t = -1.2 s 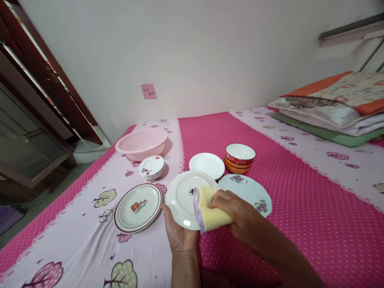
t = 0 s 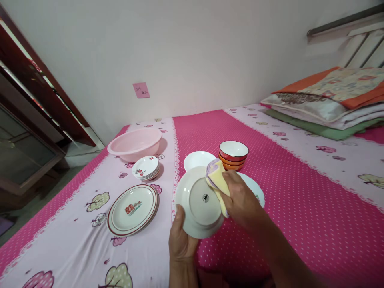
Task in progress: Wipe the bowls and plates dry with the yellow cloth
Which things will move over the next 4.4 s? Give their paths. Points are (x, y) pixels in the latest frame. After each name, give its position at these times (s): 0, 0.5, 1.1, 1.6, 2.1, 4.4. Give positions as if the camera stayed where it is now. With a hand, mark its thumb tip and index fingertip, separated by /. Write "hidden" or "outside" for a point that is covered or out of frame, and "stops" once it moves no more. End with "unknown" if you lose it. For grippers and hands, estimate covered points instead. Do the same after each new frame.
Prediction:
white plate with black logo: (201, 202) (181, 199) (190, 196) (203, 204) (182, 199) (178, 202)
yellow cloth: (218, 183) (203, 203) (179, 214) (210, 176) (207, 200) (178, 215)
left hand: (179, 202)/(187, 189) (153, 205)/(160, 190) (162, 201)/(178, 198) (177, 200)/(193, 190) (152, 206)/(164, 189) (155, 206)/(166, 198)
right hand: (221, 188)/(214, 181) (211, 209)/(201, 210) (185, 220)/(176, 218) (218, 191)/(207, 174) (215, 207)/(207, 205) (179, 226)/(166, 210)

